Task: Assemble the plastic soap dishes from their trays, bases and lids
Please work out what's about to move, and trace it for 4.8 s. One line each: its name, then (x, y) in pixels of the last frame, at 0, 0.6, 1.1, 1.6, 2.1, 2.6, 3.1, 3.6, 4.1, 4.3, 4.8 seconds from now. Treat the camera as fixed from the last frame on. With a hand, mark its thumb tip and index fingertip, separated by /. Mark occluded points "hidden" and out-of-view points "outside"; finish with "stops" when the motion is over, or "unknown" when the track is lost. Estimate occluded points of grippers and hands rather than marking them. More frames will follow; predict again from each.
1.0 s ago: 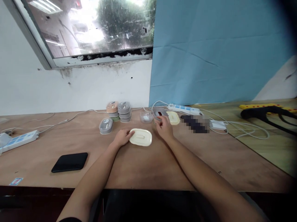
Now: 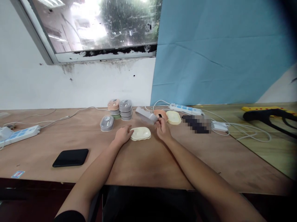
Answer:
gray soap dish base: (146, 115) (141, 123) (141, 126) (142, 129) (141, 132) stops
clear plastic lid: (148, 115) (148, 115) (148, 115) (148, 115) (148, 115) (148, 115) (147, 114) (138, 124) (141, 127) (141, 129) (141, 129)
left hand: (133, 131)/(131, 125) (134, 128)/(130, 119) (138, 134)/(133, 122) (138, 135)/(134, 127) (137, 138)/(135, 127) (139, 140)/(133, 121) (137, 135)/(129, 118) (129, 125)/(129, 124) (132, 127)/(129, 134) stops
right hand: (157, 122)/(155, 121) (152, 120)/(150, 123) (153, 122)/(150, 121) (152, 124)/(150, 126) (149, 127)/(149, 129) (151, 121)/(151, 116) (151, 122)/(152, 121) (148, 127)/(148, 129) (149, 127)/(155, 133) stops

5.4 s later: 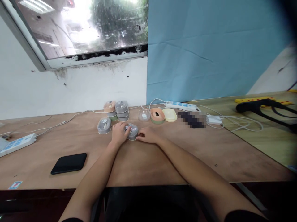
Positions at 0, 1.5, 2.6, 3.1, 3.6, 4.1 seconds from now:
gray soap dish base: (131, 133) (118, 125) (114, 128) stops
clear plastic lid: (132, 130) (118, 123) (115, 125) stops
cream drain tray: (170, 115) (169, 114) (146, 117) (139, 131) (140, 134) (141, 135)
left hand: (130, 127)/(129, 125) (123, 128)/(124, 124) (131, 129)/(127, 119) (132, 130)/(131, 122) (135, 133)/(135, 128) (133, 135)/(137, 130)
right hand: (137, 138)/(139, 137) (172, 117)/(170, 115) (156, 120)/(156, 118) (151, 120)/(149, 120) (148, 124)/(145, 119) (148, 125)/(149, 124)

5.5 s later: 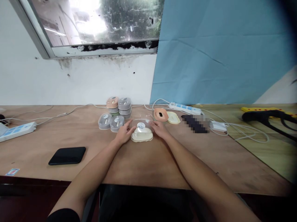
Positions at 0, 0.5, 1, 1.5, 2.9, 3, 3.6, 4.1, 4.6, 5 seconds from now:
peach soap dish base: (161, 115) (161, 115) (159, 112) (144, 116) (144, 132) stops
clear plastic lid: (142, 124) (131, 117) (135, 122) stops
left hand: (135, 128)/(133, 120) (128, 122)/(126, 122) (135, 131)/(132, 123) (138, 130)/(134, 119) (138, 139)/(135, 128) (137, 139)/(135, 128) (137, 141)/(135, 129) (138, 142)/(137, 127) (138, 139)/(136, 127) (134, 129)/(133, 126)
right hand: (149, 122)/(152, 129) (159, 120)/(160, 118) (159, 119)/(159, 119) (155, 118)/(154, 118) (150, 124)/(150, 128) (150, 125)/(150, 129) (149, 129)/(148, 130) (149, 129)/(149, 130) (148, 132)/(149, 131) (148, 131)/(149, 131)

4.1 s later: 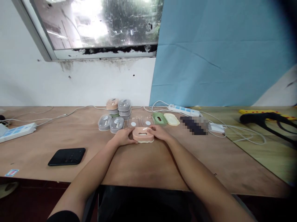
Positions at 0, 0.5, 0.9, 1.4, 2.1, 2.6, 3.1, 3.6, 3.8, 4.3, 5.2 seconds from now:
peach soap dish base: (143, 134) (142, 134) (143, 135) (142, 135) (142, 135) (141, 135) (142, 135) (142, 134) (142, 134) (141, 134) (97, 110)
clear plastic lid: (134, 123) (134, 123) (133, 123) (136, 123) (135, 123) (136, 125) (138, 126) (141, 131) (141, 131) (141, 131) (95, 110)
left hand: (137, 143)/(136, 128) (138, 139)/(136, 128) (134, 130)/(132, 127) (132, 127)/(130, 123) (129, 121)/(128, 119) (133, 126)/(127, 119) (135, 128)/(129, 122) (138, 132)/(132, 132) (138, 132)/(133, 132) (139, 135)/(133, 126) (106, 115)/(88, 113)
right hand: (148, 130)/(148, 131) (147, 133)/(148, 132) (147, 133)/(148, 132) (147, 132)/(147, 131) (147, 131)/(147, 130) (145, 129)/(146, 129) (147, 127)/(147, 127) (149, 127)/(154, 131) (150, 129)/(153, 133) (150, 131)/(153, 134) (175, 116)/(174, 121)

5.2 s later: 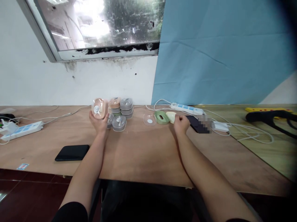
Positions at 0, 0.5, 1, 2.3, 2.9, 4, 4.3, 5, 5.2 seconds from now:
peach soap dish base: (100, 109) (106, 116) stops
clear plastic lid: (98, 109) (106, 113) stops
cream drain tray: (171, 117) (172, 116) (173, 115) (145, 126) (146, 136) (143, 140) (143, 140) hidden hidden
green soap dish base: (161, 117) (161, 117) (161, 117) (161, 117) (160, 116) (144, 131) (144, 133) (143, 133) (141, 132)
left hand: (108, 114)/(91, 111) (113, 117)/(98, 113) (134, 126)/(132, 119) (138, 130)/(133, 118) (143, 142)/(143, 130) (137, 128)/(135, 119) (137, 129)/(135, 126) (133, 129)/(135, 126) (132, 129)/(135, 125)
right hand: (177, 115)/(177, 120) (175, 115)/(174, 120) (166, 119)/(171, 118) (156, 119)/(154, 120) (161, 123)/(160, 120) (151, 123)/(155, 134) (150, 127)/(155, 136) (152, 126)/(152, 122) (151, 127)/(155, 126)

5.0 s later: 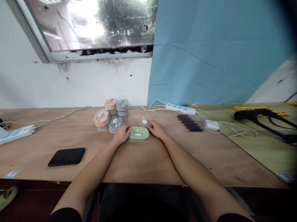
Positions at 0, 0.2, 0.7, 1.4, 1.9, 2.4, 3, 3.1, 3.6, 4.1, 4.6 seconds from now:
green soap dish base: (139, 134) (137, 133) (138, 134) (138, 134) (138, 135) (139, 132) (123, 119) (123, 120) (120, 119) (117, 119) (116, 119)
clear plastic lid: (144, 120) (146, 122) (140, 123) (138, 128) (138, 131) (140, 129) (123, 117) (123, 117) (119, 117) (117, 116) (116, 115)
left hand: (130, 130)/(131, 127) (128, 130)/(131, 126) (133, 128)/(130, 119) (135, 131)/(131, 121) (134, 131)/(132, 125) (137, 141)/(136, 124) (125, 126)/(118, 114) (125, 127)/(117, 115) (124, 126)/(119, 115) (122, 123)/(118, 117) (121, 122)/(118, 115)
right hand: (148, 126)/(147, 122) (147, 128)/(150, 126) (149, 120)/(149, 125) (143, 124)/(148, 132) (142, 127)/(148, 137) (146, 123)/(148, 130) (146, 127)/(149, 130) stops

